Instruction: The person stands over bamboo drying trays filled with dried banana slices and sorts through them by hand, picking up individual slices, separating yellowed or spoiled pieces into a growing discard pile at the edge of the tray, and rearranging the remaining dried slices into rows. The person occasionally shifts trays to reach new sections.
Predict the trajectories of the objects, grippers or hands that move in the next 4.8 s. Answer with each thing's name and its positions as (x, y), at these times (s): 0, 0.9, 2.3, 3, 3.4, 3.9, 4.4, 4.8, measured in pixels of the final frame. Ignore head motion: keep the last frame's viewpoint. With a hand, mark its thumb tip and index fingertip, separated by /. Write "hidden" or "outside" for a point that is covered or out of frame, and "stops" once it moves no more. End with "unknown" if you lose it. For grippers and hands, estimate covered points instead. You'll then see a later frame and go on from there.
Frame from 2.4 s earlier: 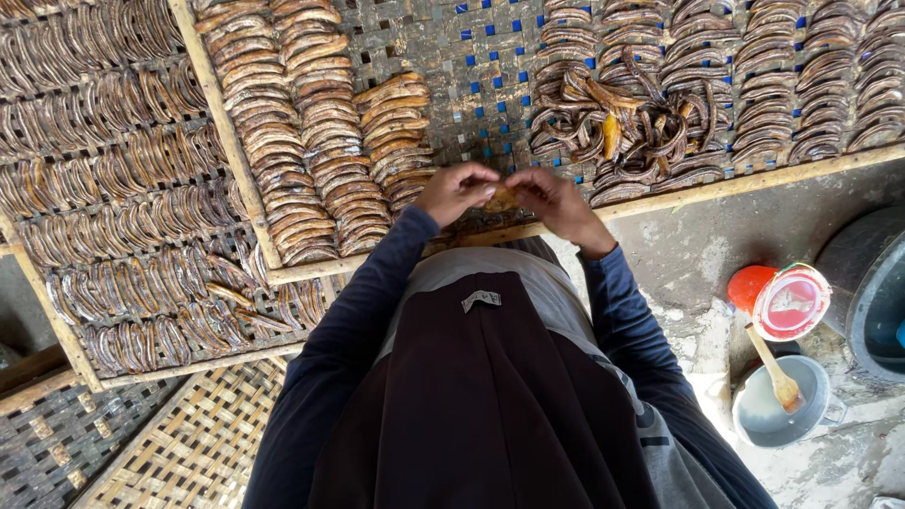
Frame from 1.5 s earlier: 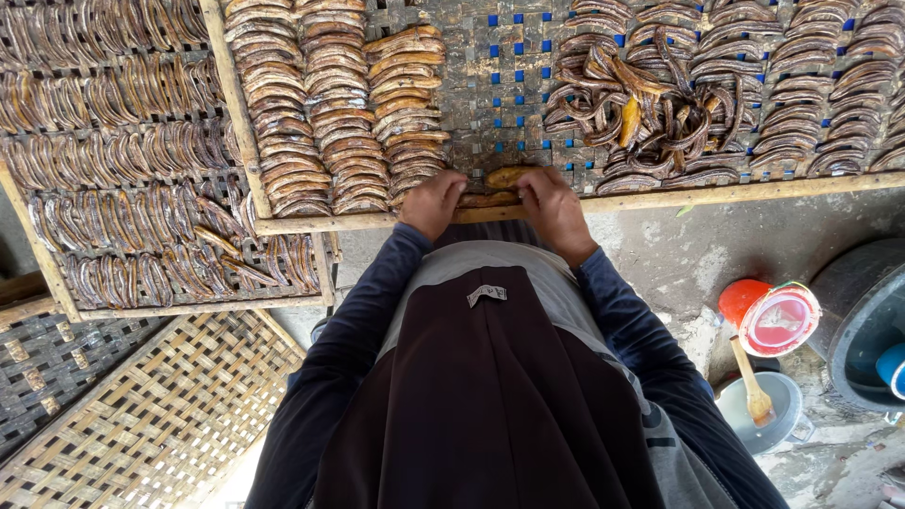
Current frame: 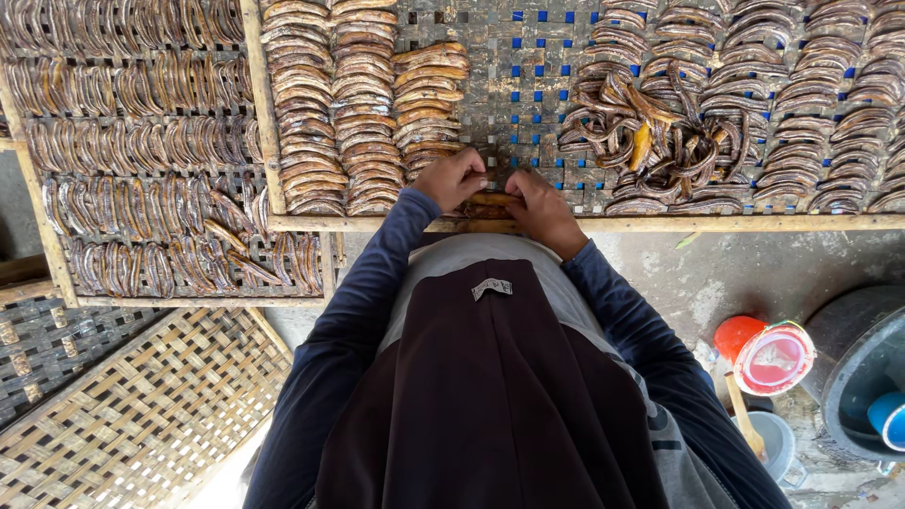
left hand: (485, 181)/(477, 169) (495, 173)/(488, 156) (438, 165)/(436, 156) (475, 169)/(475, 159) (462, 113)/(462, 109) (462, 152)/(462, 144) (455, 156)/(455, 148) (481, 150)/(481, 140)
right hand: (510, 204)/(512, 189) (509, 174)/(508, 158) (620, 131)/(631, 120) (640, 75)/(642, 72) (511, 149)/(510, 144) (517, 160)/(514, 155) (621, 110)/(620, 108) (660, 81)/(661, 74)

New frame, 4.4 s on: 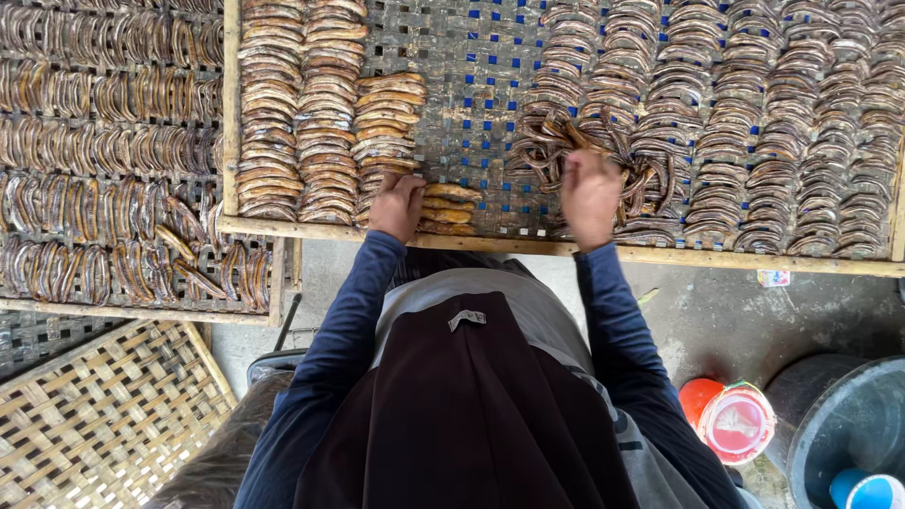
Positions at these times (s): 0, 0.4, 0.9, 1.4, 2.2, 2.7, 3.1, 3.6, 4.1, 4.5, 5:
dark thin dried banana slice: hidden hidden (447, 164) (452, 157) (443, 181) stops
left hand: (419, 190)/(420, 183) (443, 184)/(444, 175) (441, 161)/(443, 145) (456, 166)/(452, 144) (436, 185)/(437, 175) (421, 185)/(420, 177) (438, 187)/(438, 178) (419, 192)/(418, 185) (434, 208)/(433, 200) (435, 196)/(436, 185) (417, 192)/(419, 181)
right hand: (571, 159)/(571, 157) (605, 138)/(606, 132) (467, 168)/(461, 157) (470, 154)/(465, 149) (462, 187)/(462, 180) (536, 174)/(539, 166) (570, 181)/(587, 173) (582, 186)/(599, 171) (596, 186)/(620, 160) (627, 171)/(639, 154) (644, 160)/(644, 150)

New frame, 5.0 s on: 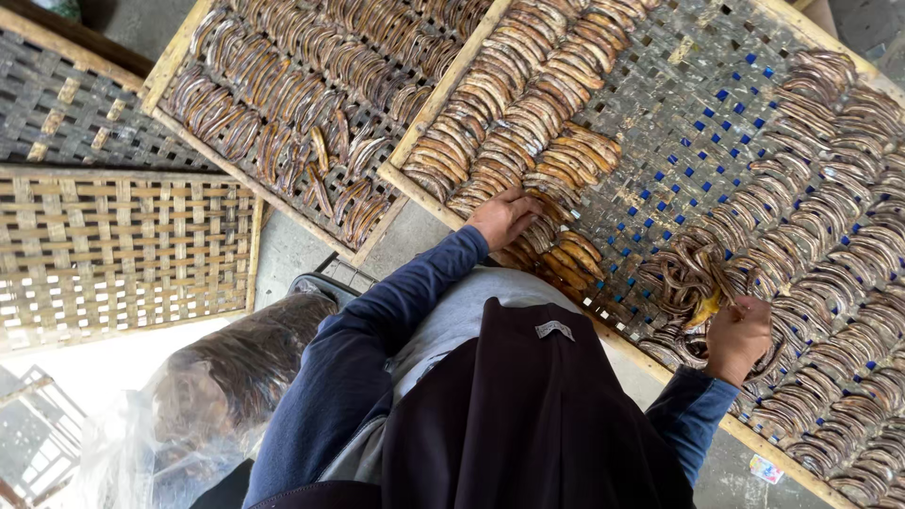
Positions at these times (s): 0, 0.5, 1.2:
amber dried banana slice: (725, 287) (775, 294) (579, 232)
left hand: (530, 219)/(537, 211) (514, 210)/(518, 203) (563, 225)/(568, 216)
right hand: (736, 311)/(742, 303) (784, 300)/(785, 291) (594, 242)/(599, 232)

